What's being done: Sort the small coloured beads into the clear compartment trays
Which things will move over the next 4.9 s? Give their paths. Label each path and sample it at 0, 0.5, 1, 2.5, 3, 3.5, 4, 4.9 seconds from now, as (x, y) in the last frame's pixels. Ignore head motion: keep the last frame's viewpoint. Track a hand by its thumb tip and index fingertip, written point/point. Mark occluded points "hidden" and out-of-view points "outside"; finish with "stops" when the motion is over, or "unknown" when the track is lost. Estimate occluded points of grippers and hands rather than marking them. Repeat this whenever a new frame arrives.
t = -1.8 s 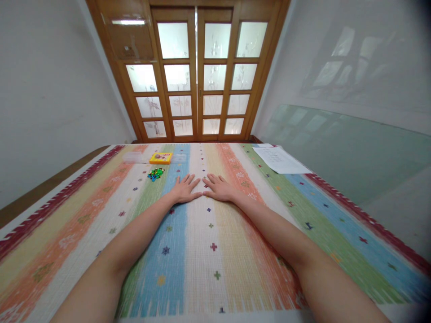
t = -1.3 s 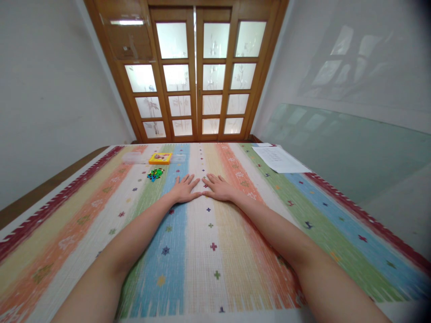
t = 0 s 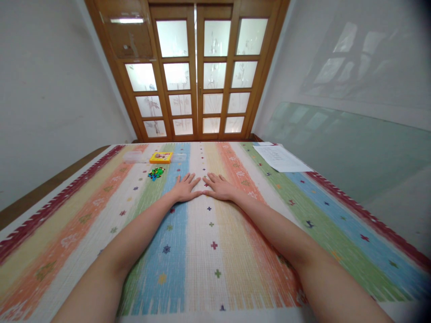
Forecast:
pile of small coloured beads: (157, 173) (157, 173) (153, 174) (194, 181) (190, 178) (196, 180) (201, 183) (200, 182)
right hand: (203, 193)/(203, 179) (203, 193)/(203, 178) (209, 179)/(211, 184) (207, 184)/(208, 187) (207, 184)/(208, 187) (207, 184)/(208, 186) (209, 181)/(209, 184) (206, 185)/(203, 172)

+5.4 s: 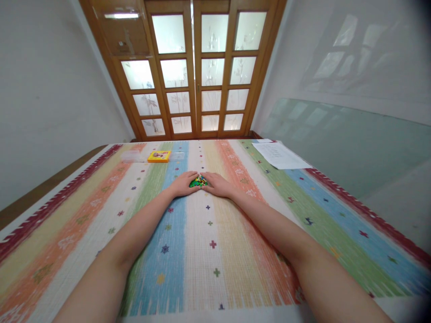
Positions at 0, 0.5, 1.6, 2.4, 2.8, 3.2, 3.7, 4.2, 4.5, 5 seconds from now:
left hand: (200, 188)/(201, 176) (195, 185)/(196, 175) (196, 185)/(196, 175) (183, 188)/(184, 174) (184, 182)/(184, 174) (172, 170)/(172, 172) (177, 183)/(175, 183) (181, 181)/(176, 181) (187, 183)/(183, 176) (190, 183)/(188, 175)
right hand: (203, 188)/(198, 176) (202, 188)/(201, 175) (200, 182)/(199, 174) (203, 183)/(201, 173) (204, 180)/(202, 174) (204, 180)/(202, 174) (204, 179)/(202, 174) (204, 179)/(203, 175) (204, 179)/(202, 175) (201, 180)/(203, 176)

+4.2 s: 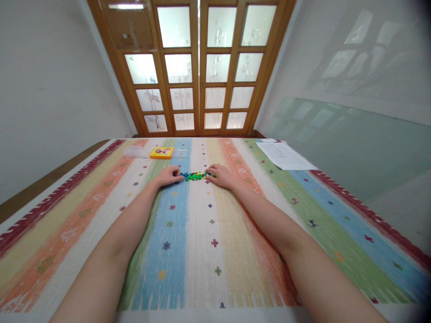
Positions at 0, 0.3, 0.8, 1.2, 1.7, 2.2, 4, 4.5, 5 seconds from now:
yellow hinged box: (162, 153) (162, 153) (162, 153) (162, 153) (162, 153) (162, 153) (162, 153) (162, 153) (182, 152)
small clear plastic box: (145, 154) (145, 154) (145, 154) (145, 154) (145, 154) (145, 154) (145, 154) (145, 154) (166, 154)
clear plastic tray: (133, 150) (133, 150) (133, 150) (133, 150) (133, 150) (133, 150) (133, 150) (145, 150) (155, 150)
clear plastic tray: (133, 153) (133, 153) (133, 153) (133, 153) (133, 153) (133, 153) (133, 153) (145, 154) (156, 154)
left hand: (183, 178)/(178, 178) (190, 181)/(185, 174) (193, 180)/(190, 172) (196, 179)/(192, 172) (196, 180)/(195, 173) (188, 178)/(189, 171) (130, 151)/(124, 152) unknown
right hand: (207, 177)/(205, 173) (206, 177)/(205, 173) (203, 178)/(205, 174) (202, 179)/(205, 173) (200, 179)/(205, 173) (208, 178)/(206, 173) (212, 170)/(210, 172) (212, 170)/(211, 172) (212, 163)/(211, 162)

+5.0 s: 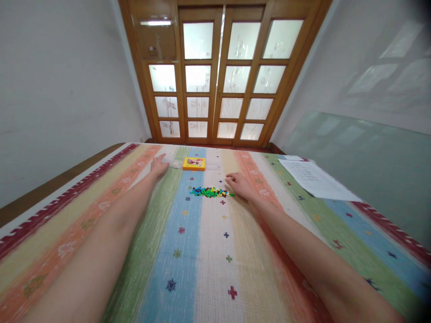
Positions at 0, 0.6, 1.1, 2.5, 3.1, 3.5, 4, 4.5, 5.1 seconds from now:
yellow hinged box: (195, 163) (197, 163) (201, 166) (227, 173) stops
clear hinged plastic box: (213, 165) (214, 165) (219, 168) (246, 175) (247, 173) (222, 183) (225, 183) (228, 186) (228, 179)
small clear plastic box: (177, 163) (180, 164) (184, 166) (209, 173) stops
clear plastic tray: (167, 158) (171, 158) (175, 160) (194, 168) (174, 169) stops
clear plastic tray: (167, 162) (171, 162) (175, 164) (194, 172) stops
left hand: (168, 163)/(163, 155) (176, 162)/(162, 153) (180, 164)/(167, 156) (185, 169)/(186, 162) (194, 173)/(196, 167) (217, 184)/(216, 168) (218, 189)/(219, 169) (222, 193)/(226, 173) (212, 179)/(211, 164)
right hand: (227, 178)/(226, 177) (208, 165)/(211, 157) (207, 166)/(211, 164) (242, 177)/(241, 171) (245, 175)/(245, 167) (223, 185)/(219, 176) (231, 178)/(225, 174) (237, 170)/(236, 166) (228, 178)/(227, 180)

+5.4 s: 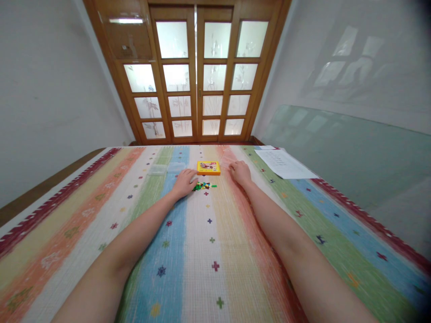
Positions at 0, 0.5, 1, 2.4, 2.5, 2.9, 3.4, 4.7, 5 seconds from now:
small clear plastic box: (192, 168) (192, 168) (192, 168) (192, 168) (192, 168) (192, 168) (190, 171) (202, 175) (203, 176)
left hand: (197, 180)/(200, 173) (201, 183)/(202, 177) (201, 184)/(203, 176) (203, 185)/(206, 180) (203, 185)/(205, 180) (203, 184)/(205, 181) (190, 173)/(192, 167) (202, 173)/(201, 167) (204, 174)/(202, 169)
right hand: (231, 167)/(230, 169) (227, 166)/(227, 169) (216, 175)/(216, 169) (221, 163)/(219, 163) (218, 165)/(216, 162) (214, 171)/(211, 168) (213, 175)/(212, 175) (206, 176)/(203, 172) (206, 177)/(203, 175)

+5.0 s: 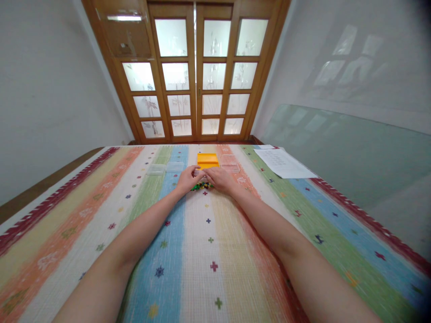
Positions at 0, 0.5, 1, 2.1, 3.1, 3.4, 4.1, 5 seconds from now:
small clear plastic box: (201, 176) (206, 174) (190, 168) stops
left hand: (203, 173)/(201, 168) (202, 181)/(206, 168) (186, 173)/(186, 163) (194, 177)/(195, 172) stops
right hand: (205, 176)/(202, 174) (215, 165)/(211, 163) (212, 171)/(209, 171) (209, 175)/(209, 178) (226, 167)/(222, 166) (226, 170)/(224, 172) (222, 173)/(222, 173) (222, 172)/(221, 173)

